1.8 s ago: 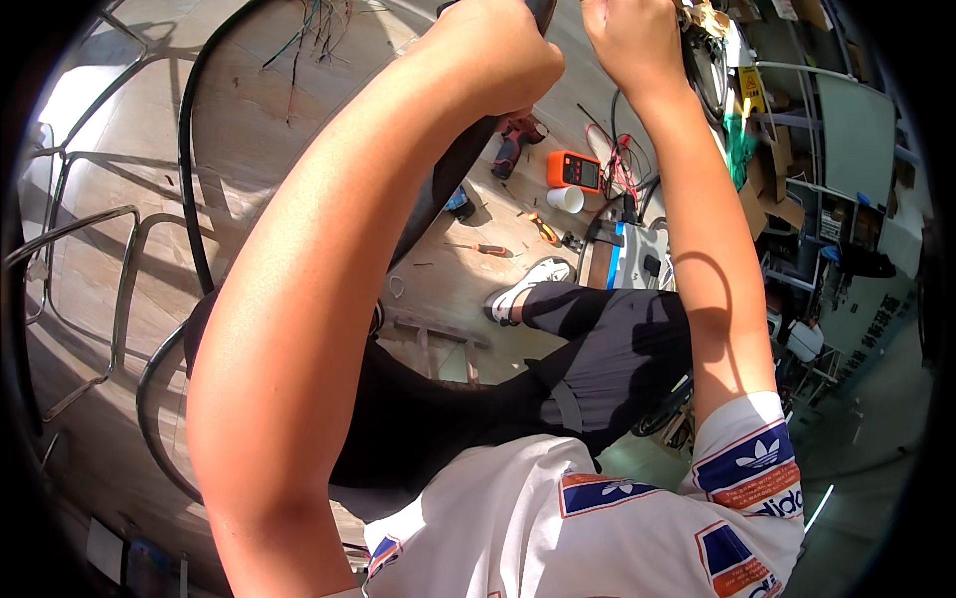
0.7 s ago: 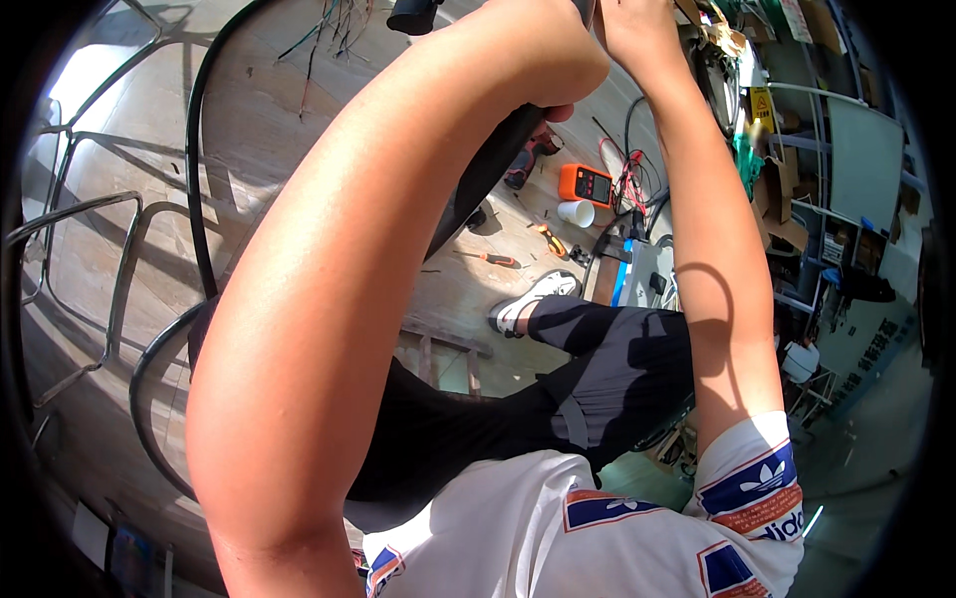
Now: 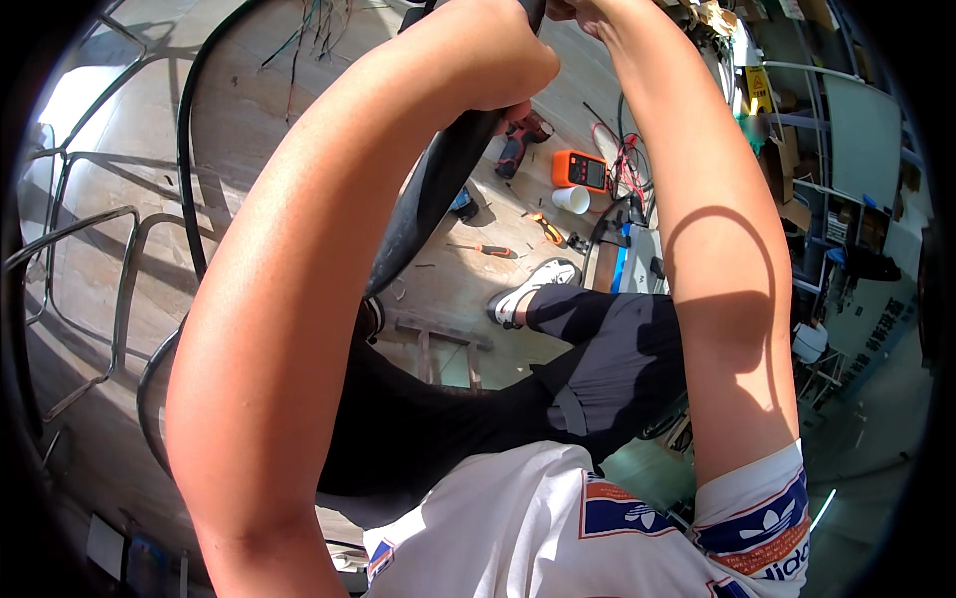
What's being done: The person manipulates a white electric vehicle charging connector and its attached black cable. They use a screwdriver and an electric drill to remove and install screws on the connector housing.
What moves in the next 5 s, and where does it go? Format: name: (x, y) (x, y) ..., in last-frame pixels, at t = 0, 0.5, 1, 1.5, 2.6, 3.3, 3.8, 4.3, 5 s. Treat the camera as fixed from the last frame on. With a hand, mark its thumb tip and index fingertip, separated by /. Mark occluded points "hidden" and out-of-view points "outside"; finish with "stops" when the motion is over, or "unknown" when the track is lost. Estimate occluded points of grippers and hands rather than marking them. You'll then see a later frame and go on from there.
white EV charging connector: hidden hidden hidden hidden hidden outside (479, 3) (457, 4) (502, 2)
thick black charging cable: (445, 172) (443, 181) (447, 175) (439, 167) (441, 158) (447, 156) (450, 185) (466, 198) (447, 181)
left hand: (539, 63)/(518, 92) (540, 69)/(514, 90) (537, 72)/(512, 80) (528, 72)/(503, 77) (527, 80)/(501, 72) (528, 81)/(501, 73) (525, 93)/(504, 104) (525, 90)/(503, 98) (538, 101)/(518, 89)

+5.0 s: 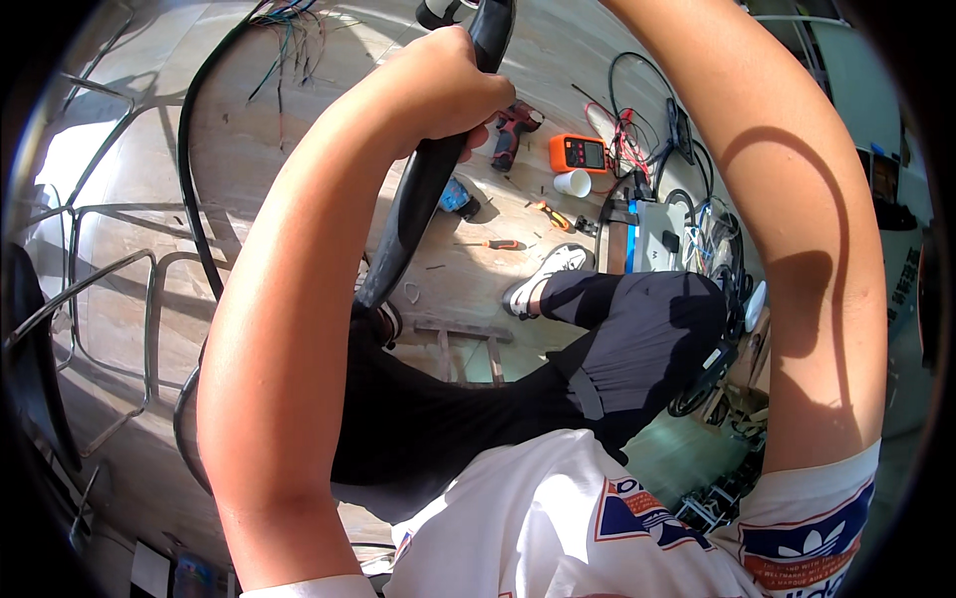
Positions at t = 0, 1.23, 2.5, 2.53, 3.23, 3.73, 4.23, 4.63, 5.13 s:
white EV charging connector: (441, 9) (405, 4) hidden hidden hidden hidden hidden hidden hidden
thick black charging cable: (421, 191) (442, 190) (437, 208) (436, 210) (431, 193) (407, 191) (409, 189) (429, 203) (429, 207)
left hand: (495, 99)/(475, 90) (491, 95)/(463, 87) (493, 103)/(465, 101) (492, 103)/(464, 100) (490, 99)/(474, 112) (490, 98)/(463, 92) (488, 96)/(463, 90) (494, 115)/(470, 114) (492, 119)/(471, 132)
right hand: outside outside outside/(498, 3) outside/(497, 3) outside/(502, 9) outside/(487, 9) outside/(485, 21) outside/(486, 14) outside/(498, 17)

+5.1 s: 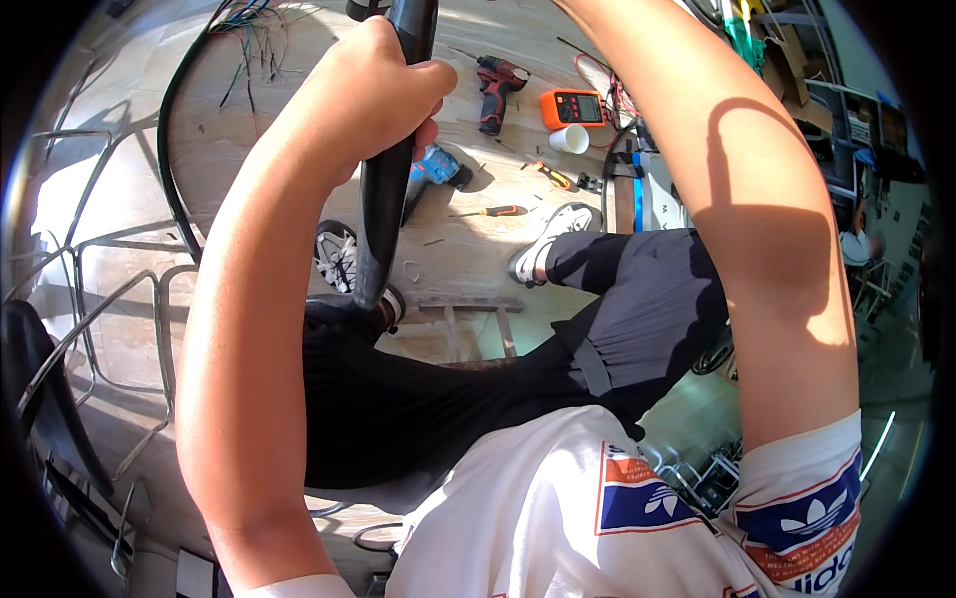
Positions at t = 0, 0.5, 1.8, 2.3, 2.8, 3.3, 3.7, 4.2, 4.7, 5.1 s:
white EV charging connector: hidden hidden outside outside (563, 6) (577, 35) (571, 62) (519, 130) (501, 143) (567, 133)
thick black charging cable: (384, 191) (384, 183) (438, 57) (548, 177) (489, 303) (480, 284) (455, 262) (428, 264) (439, 272) (459, 239)
left hand: (438, 83)/(421, 101) (449, 73)/(426, 77) (479, 80)/(436, 83) (562, 145)/(508, 136) unknown
right hand: outside outside (507, 138)/(503, 148) outside (708, 139)/(690, 100) (683, 176)/(692, 133) (640, 205)/(655, 179) (627, 223)/(618, 178) (623, 222)/(608, 183) (638, 175)/(636, 152)

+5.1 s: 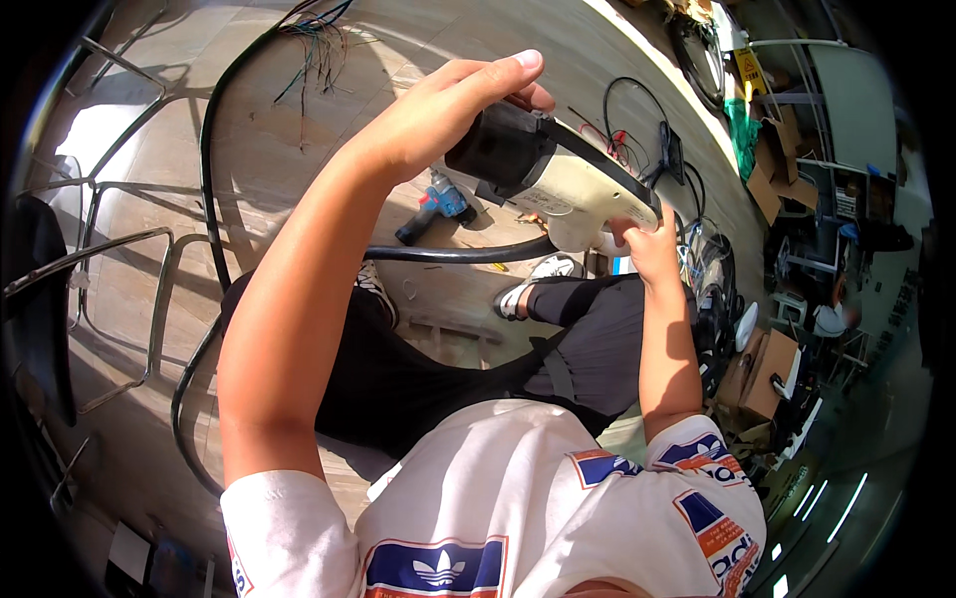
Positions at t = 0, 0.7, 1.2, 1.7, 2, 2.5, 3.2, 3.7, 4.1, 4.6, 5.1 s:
white EV charging connector: (560, 179) (540, 139) (558, 148) (544, 123) (548, 119) (547, 119) (543, 119) (532, 119) stops
thick black charging cable: (466, 254) (463, 242) (469, 238) (481, 237) (486, 235) (484, 236) (484, 234) (470, 238) (467, 242) (475, 239) (464, 248)
left hand: (532, 67)/(538, 105) (498, 67)/(488, 76) (520, 75)/(498, 78) (504, 84)/(477, 78) (502, 94)/(464, 75) (498, 95)/(474, 82) (497, 97)/(463, 78) (484, 103)/(452, 79) stops
right hand: (610, 220)/(610, 203) (596, 176)/(589, 165) (591, 178)/(593, 165) (583, 161)/(589, 147) (582, 158)/(586, 154) (580, 158)/(586, 152) (579, 157)/(586, 152) (575, 166)/(580, 151) (578, 166)/(579, 151) (582, 166)/(586, 155) (573, 166)/(576, 153)

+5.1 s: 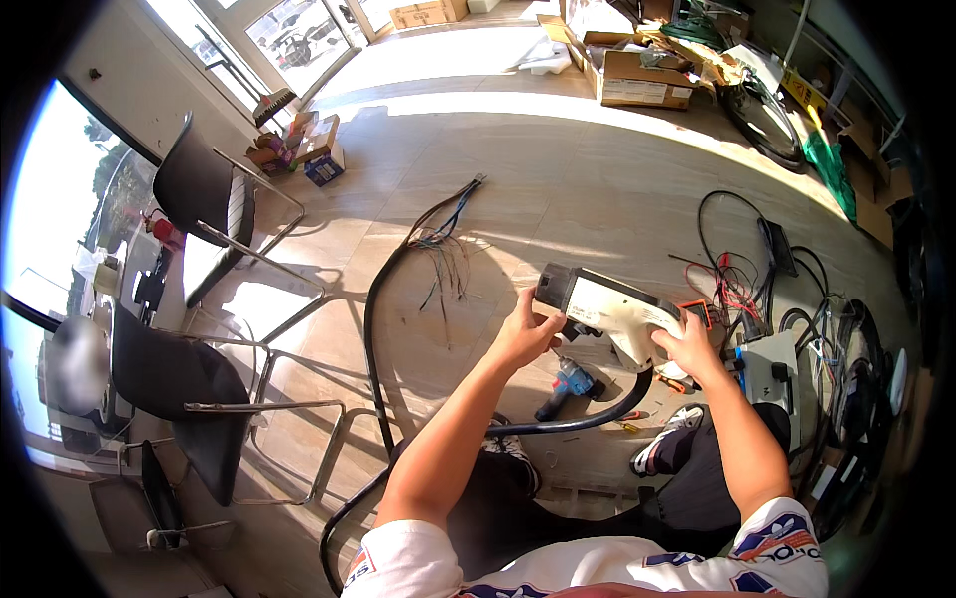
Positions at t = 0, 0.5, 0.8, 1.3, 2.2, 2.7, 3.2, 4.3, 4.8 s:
white EV charging connector: (609, 309) (622, 301) (614, 314) (587, 415) (595, 384) (614, 398) (611, 370) (617, 366) (618, 367)
thick black charging cable: (575, 425) (575, 433) (586, 444) (625, 487) (614, 475) (614, 469) (600, 460) (591, 461) (592, 462)
left hand: (562, 315)/(540, 290) (549, 320)/(526, 299) (558, 337)/(536, 329) (511, 363)/(539, 354) (501, 352)/(513, 344) (541, 315)/(569, 326) (548, 319)/(528, 296) unknown
right hand: (656, 333)/(660, 317) (658, 326)/(665, 319) (652, 336)/(659, 335) (648, 426)/(642, 443) (642, 420)/(646, 412) (658, 419)/(658, 403) (644, 391)/(653, 390) (650, 388)/(663, 390) (649, 385)/(666, 387)

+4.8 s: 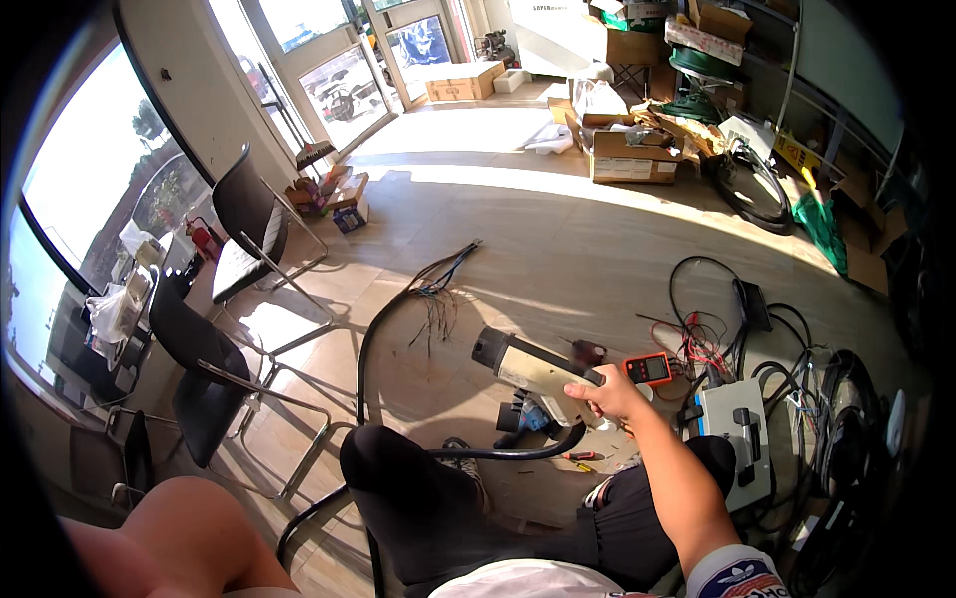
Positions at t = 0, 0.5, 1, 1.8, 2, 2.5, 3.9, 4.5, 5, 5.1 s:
white EV charging connector: (538, 374) (536, 370) (529, 386) (551, 379) (548, 385) (565, 413) (444, 423) (463, 403) (437, 369) (418, 356)
thick black charging cable: (511, 454) (519, 452) (516, 446) (513, 443) (516, 442) (448, 443) (510, 413) (527, 399) (502, 387) (499, 373)
left hand: (276, 578)/(255, 518) (387, 363)/(366, 306) (468, 324)/(496, 341) (469, 343)/(486, 347) (498, 363)/(498, 350) (542, 462)/(525, 395) (427, 402)/(469, 402) (468, 391)/(494, 374) (435, 330)/(460, 335) (405, 322)/(430, 324)
right hand: (564, 391)/(584, 398) (567, 381)/(581, 389) (566, 400)/(582, 404) (582, 394)/(602, 398) (585, 384)/(611, 400) (602, 350)/(615, 381) (425, 375)/(472, 374) (461, 357)/(497, 351) (429, 283)/(448, 284) (446, 270)/(459, 269)

